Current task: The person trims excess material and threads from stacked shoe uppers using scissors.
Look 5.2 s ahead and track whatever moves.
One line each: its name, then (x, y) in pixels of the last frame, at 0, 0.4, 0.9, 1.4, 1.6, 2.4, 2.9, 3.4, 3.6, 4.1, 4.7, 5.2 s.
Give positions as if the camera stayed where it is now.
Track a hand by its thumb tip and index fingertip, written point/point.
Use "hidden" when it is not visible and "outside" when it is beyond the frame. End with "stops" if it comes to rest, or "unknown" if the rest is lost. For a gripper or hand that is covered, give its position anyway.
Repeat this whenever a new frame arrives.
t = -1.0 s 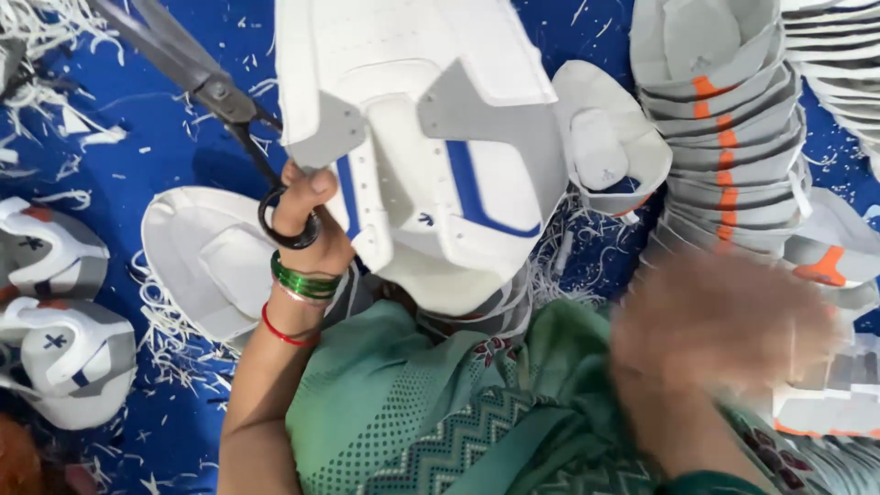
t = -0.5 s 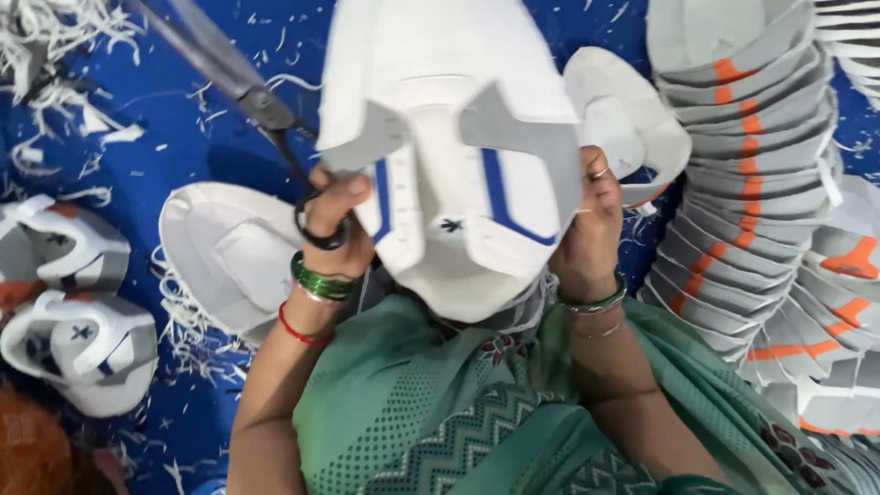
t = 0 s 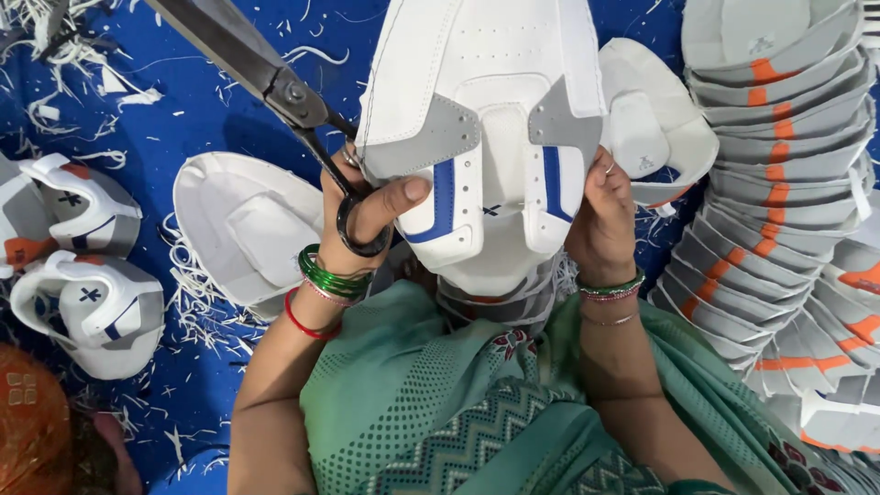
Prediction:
large metal scissors: (291, 96) (330, 82) (448, 188) (439, 177) (411, 176) (392, 169) (301, 90) (317, 103) (269, 103) (277, 84) (267, 87) (338, 88)
white and grey shoe upper with orange heel: (488, 144) (565, 110) (570, 116) (564, 115) (565, 117) (563, 120) (485, 86) (464, 103) (430, 96) (464, 98) (455, 99) (573, 133)
left hand: (420, 185)/(417, 133) (395, 146)/(366, 125) (370, 188)/(375, 169) (352, 150)/(364, 146) (335, 153)/(353, 134) (322, 153)/(334, 144) (459, 161)/(403, 120) (442, 157)/(394, 128) (416, 142)/(373, 115) (433, 138)/(385, 109) (436, 141)/(382, 102) (422, 169)/(394, 120)
right hand: (603, 169)/(575, 151) (675, 153)/(635, 114) (702, 148)/(668, 113) (696, 133)/(654, 103) (697, 131)/(656, 101) (695, 126)/(654, 98) (592, 99)/(541, 74) (561, 157)/(550, 157) (655, 137)/(634, 147) (509, 162)/(503, 158) (515, 196)/(507, 185) (591, 158)/(587, 158)

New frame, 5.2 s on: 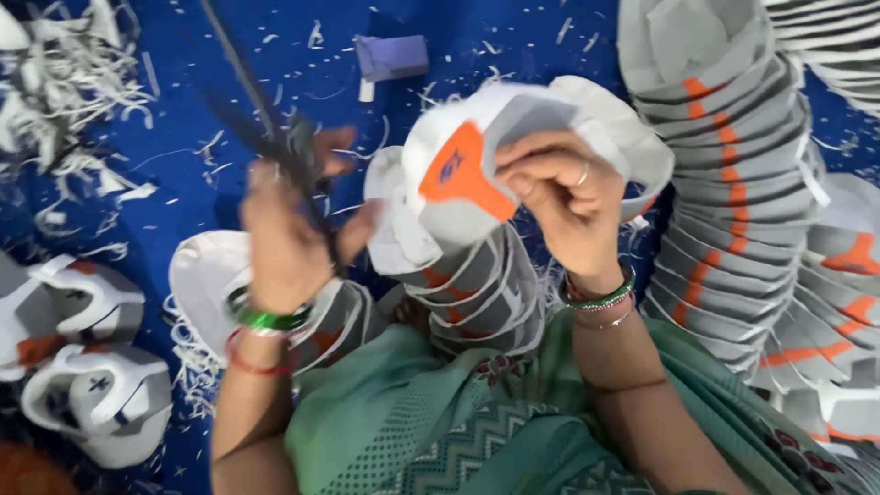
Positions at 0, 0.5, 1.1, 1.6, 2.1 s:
large metal scissors: (286, 148) (400, 215) (233, 139) (229, 148) (364, 220)
white and grey shoe upper with orange heel: (495, 158) (532, 136) (375, 158) (454, 160) (569, 111)
left hand: (370, 206)/(338, 168) (328, 223)/(323, 220) (322, 196)/(342, 166) (345, 214)/(339, 184) (326, 233)/(318, 207)
right hand: (514, 177)/(511, 177) (547, 162)/(541, 162) (509, 221)/(501, 207) (544, 192)/(532, 162) (552, 209)/(569, 178)

